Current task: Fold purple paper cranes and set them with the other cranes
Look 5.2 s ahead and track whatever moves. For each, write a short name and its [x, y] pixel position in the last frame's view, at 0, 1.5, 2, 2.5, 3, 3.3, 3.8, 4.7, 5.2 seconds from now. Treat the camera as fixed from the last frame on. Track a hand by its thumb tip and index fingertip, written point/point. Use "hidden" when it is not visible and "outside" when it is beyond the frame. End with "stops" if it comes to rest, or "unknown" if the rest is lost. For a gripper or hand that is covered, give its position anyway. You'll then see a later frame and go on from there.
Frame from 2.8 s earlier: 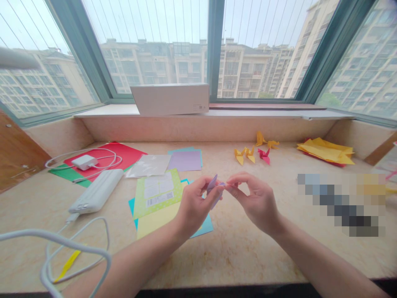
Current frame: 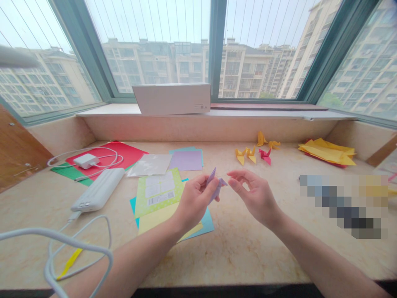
purple paper crane: [216, 184] [218, 194] [218, 193] [217, 191] [218, 192] [217, 187] [220, 186] [218, 190] [225, 186]
left hand: [221, 179]/[224, 185] [221, 185]/[224, 192] [221, 185]/[222, 195] [219, 186]/[225, 184] [221, 187]/[224, 187] [223, 187]/[221, 181] [223, 182]/[221, 181] [218, 191]/[223, 190] [220, 195]/[233, 186]
right hand: [229, 181]/[227, 178] [227, 189]/[225, 188] [229, 187]/[228, 189] [229, 187]/[228, 187] [228, 188]/[230, 194] [230, 188]/[233, 195] [231, 190]/[228, 194] [227, 187]/[227, 192] [227, 184]/[224, 182]

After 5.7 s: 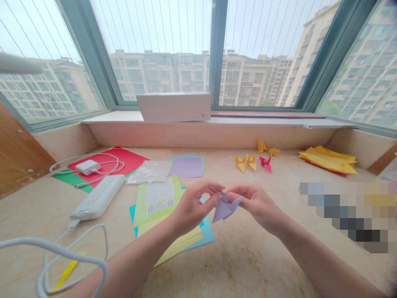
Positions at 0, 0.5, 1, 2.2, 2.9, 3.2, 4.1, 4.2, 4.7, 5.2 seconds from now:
purple paper crane: [225, 208] [228, 209] [226, 210] [222, 195] [220, 193] [221, 196] [220, 199] [221, 199] [218, 194] [217, 192]
left hand: [221, 195]/[225, 190] [221, 194]/[224, 194] [223, 194]/[224, 196] [227, 198]/[235, 190] [221, 187]/[224, 178] [225, 191]/[231, 184] [230, 204]/[238, 189] [229, 204]/[236, 189] [226, 201]/[225, 195] [224, 200]/[222, 196]
right hand: [227, 196]/[222, 200] [229, 197]/[222, 199] [229, 200]/[225, 203] [228, 190]/[227, 186] [230, 193]/[227, 191] [231, 193]/[229, 194] [228, 193]/[227, 187] [229, 193]/[226, 192] [232, 191]/[230, 190] [231, 195]/[229, 194]

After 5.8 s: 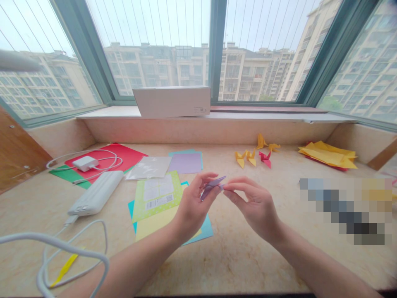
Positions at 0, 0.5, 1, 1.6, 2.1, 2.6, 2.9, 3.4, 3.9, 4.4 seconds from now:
purple paper crane: [213, 185] [215, 185] [213, 187] [212, 188] [216, 187] [218, 191] [218, 190] [217, 190] [218, 194] [218, 193]
left hand: [220, 188]/[217, 178] [223, 190]/[222, 187] [222, 191]/[222, 191] [220, 188]/[219, 185] [220, 190]/[221, 185] [220, 191]/[222, 187] [220, 193]/[224, 190] [220, 192]/[223, 191] [222, 191]/[223, 188] [221, 191]/[224, 193]
right hand: [226, 193]/[223, 192] [228, 192]/[224, 191] [226, 193]/[224, 193] [226, 187]/[223, 190] [227, 189]/[224, 192] [227, 190]/[225, 191] [227, 192]/[225, 191] [226, 195]/[225, 197] [230, 193]/[230, 195] [228, 193]/[227, 195]

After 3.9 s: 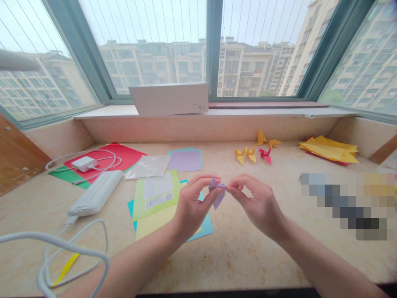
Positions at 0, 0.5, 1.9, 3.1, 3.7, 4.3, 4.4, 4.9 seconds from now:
right hand: [229, 190]/[229, 193] [227, 190]/[226, 192] [225, 189]/[226, 193] [224, 191]/[221, 196] [228, 190]/[227, 193] stops

